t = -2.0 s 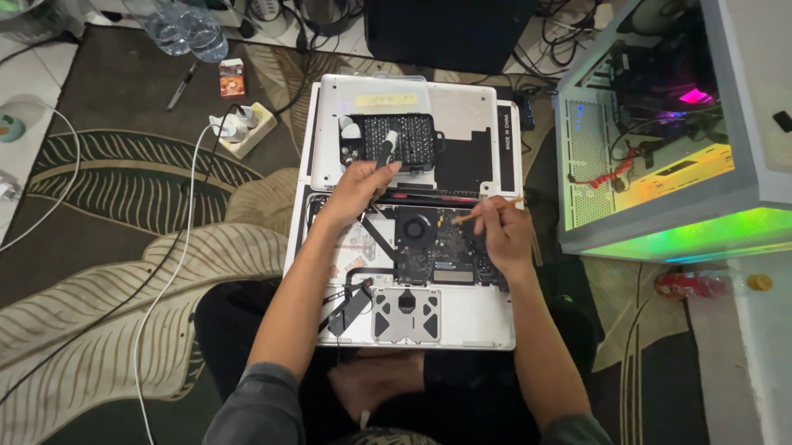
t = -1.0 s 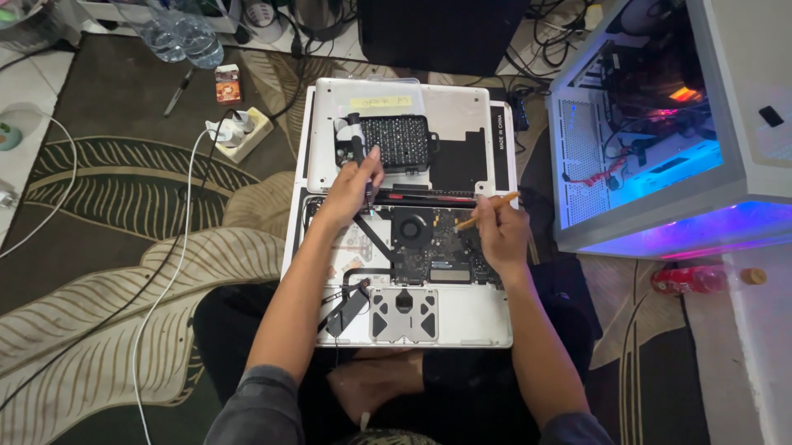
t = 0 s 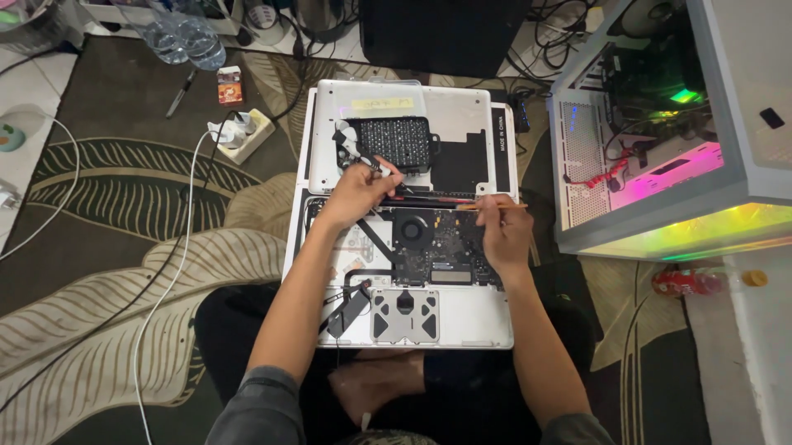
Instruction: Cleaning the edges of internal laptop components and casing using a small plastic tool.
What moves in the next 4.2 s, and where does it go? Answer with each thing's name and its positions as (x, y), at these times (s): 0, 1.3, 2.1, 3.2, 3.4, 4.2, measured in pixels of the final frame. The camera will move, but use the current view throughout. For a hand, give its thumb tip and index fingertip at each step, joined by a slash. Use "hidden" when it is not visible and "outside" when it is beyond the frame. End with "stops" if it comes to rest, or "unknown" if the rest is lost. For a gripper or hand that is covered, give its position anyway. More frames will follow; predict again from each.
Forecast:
orange-handled small brush: (490, 208) (486, 211) (479, 212) (473, 213) (475, 214) (485, 214)
right hand: (489, 198)/(475, 209) (484, 200)/(471, 216) (477, 203)/(464, 218) (463, 210)/(456, 217) (464, 209)/(457, 219) (482, 201)/(472, 218)

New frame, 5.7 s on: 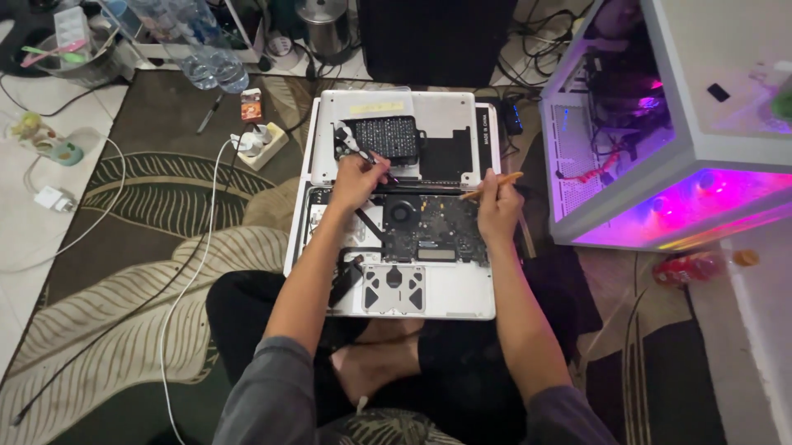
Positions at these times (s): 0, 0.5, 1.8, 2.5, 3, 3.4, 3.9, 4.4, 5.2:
orange-handled small brush: (493, 185) (496, 184) (499, 189) (500, 196) (501, 203) (502, 203) (503, 198) (471, 211) (474, 206)
black and silver screwdriver: (358, 150) (374, 161) (376, 158) (394, 163) (370, 188) (362, 201) (360, 195) (375, 188) (373, 185)
left hand: (387, 166)/(388, 180) (392, 174)/(380, 188) (394, 173)/(390, 189) (395, 180)/(386, 187) (373, 205)/(350, 214) (388, 207)/(392, 202) (385, 200)/(389, 196) (399, 193)/(403, 192) (398, 195)/(402, 190)
right hand: (489, 173)/(480, 192) (498, 171)/(485, 189) (499, 178)/(487, 192) (503, 185)/(489, 204) (500, 193)/(489, 212) (508, 189)/(491, 206) (501, 185)/(488, 196) (462, 204)/(456, 213) (470, 202)/(461, 210)

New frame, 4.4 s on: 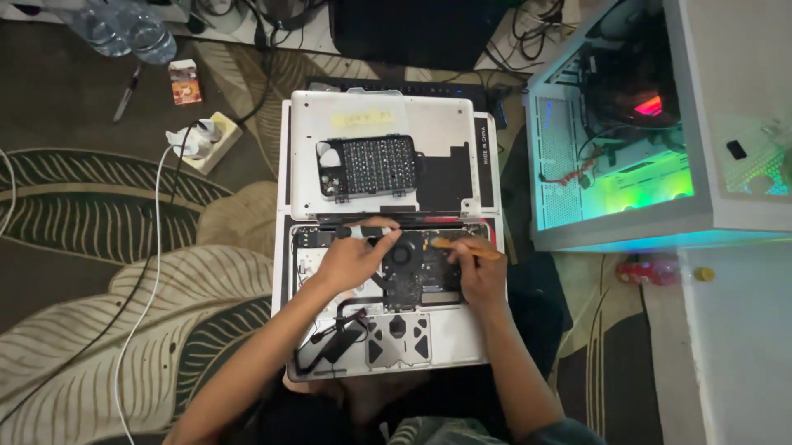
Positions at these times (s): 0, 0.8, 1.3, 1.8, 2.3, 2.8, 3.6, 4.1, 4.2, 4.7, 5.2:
orange-handled small brush: (468, 248) (470, 242) (480, 240) (489, 243) (494, 249) (505, 252) (512, 251) (508, 290) (510, 301) (516, 319) (508, 289)
right hand: (458, 242)/(450, 248) (466, 238)/(455, 243) (477, 235)/(464, 243) (488, 236)/(473, 242) (498, 241)/(477, 250) (506, 242)/(487, 253) (517, 242)/(494, 252) (505, 280)/(490, 286) (511, 292)/(491, 300) (515, 310)/(499, 318) (511, 277)/(490, 291)

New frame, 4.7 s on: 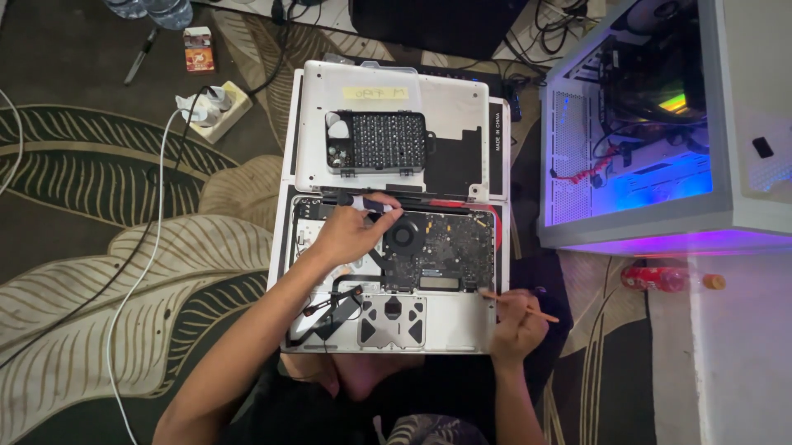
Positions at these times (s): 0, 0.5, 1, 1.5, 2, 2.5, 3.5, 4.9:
orange-handled small brush: (517, 307) (513, 275) (512, 293) (509, 282) (508, 291) (505, 233) (503, 237) (521, 243)
right hand: (517, 298)/(500, 305) (517, 262)/(494, 276) (515, 278)/(492, 296) (507, 269)/(491, 277) (506, 276)/(488, 287) (500, 223)/(489, 225) (504, 232)/(491, 237) (522, 228)/(503, 248)

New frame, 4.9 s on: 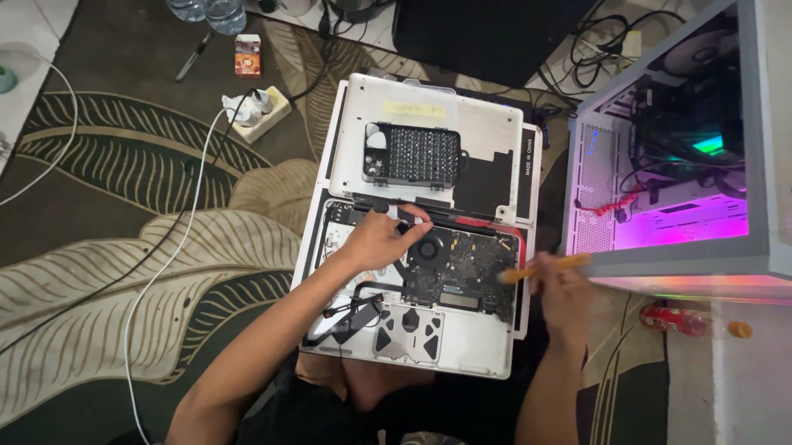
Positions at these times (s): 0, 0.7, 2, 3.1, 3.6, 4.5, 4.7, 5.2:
orange-handled small brush: (543, 268) (546, 252) (536, 264) (561, 263) (533, 261) (553, 249) (534, 252) (558, 231)
right hand: (546, 254)/(524, 271) (545, 239)/(528, 251) (535, 250)/(522, 267) (566, 246)/(547, 260) (533, 250)/(518, 265) (557, 237)/(535, 248) (537, 237)/(519, 252) (561, 213)/(540, 229)

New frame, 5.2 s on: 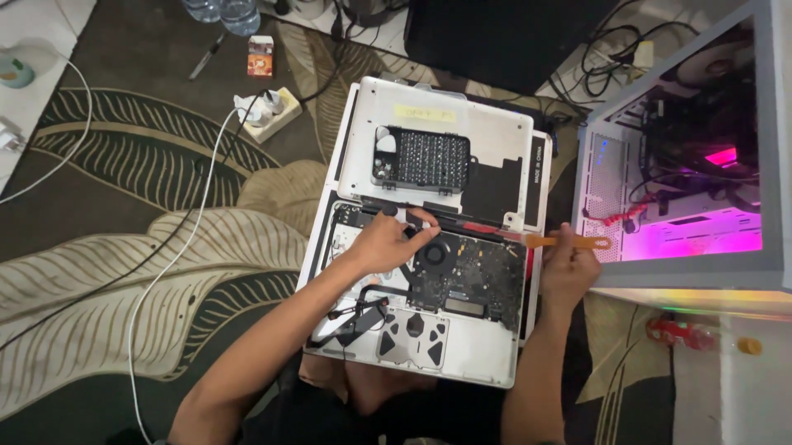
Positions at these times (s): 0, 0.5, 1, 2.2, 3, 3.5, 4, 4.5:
orange-handled small brush: (566, 242) (540, 236) (555, 248) (524, 290) (530, 254) (541, 249) (497, 272) (521, 252)
right hand: (569, 225)/(547, 240) (540, 225)/(525, 238) (559, 236)/(539, 250) (514, 279)/(511, 302) (525, 239)/(515, 264) (539, 238)/(524, 261) (484, 264)/(491, 294) (517, 237)/(504, 252)

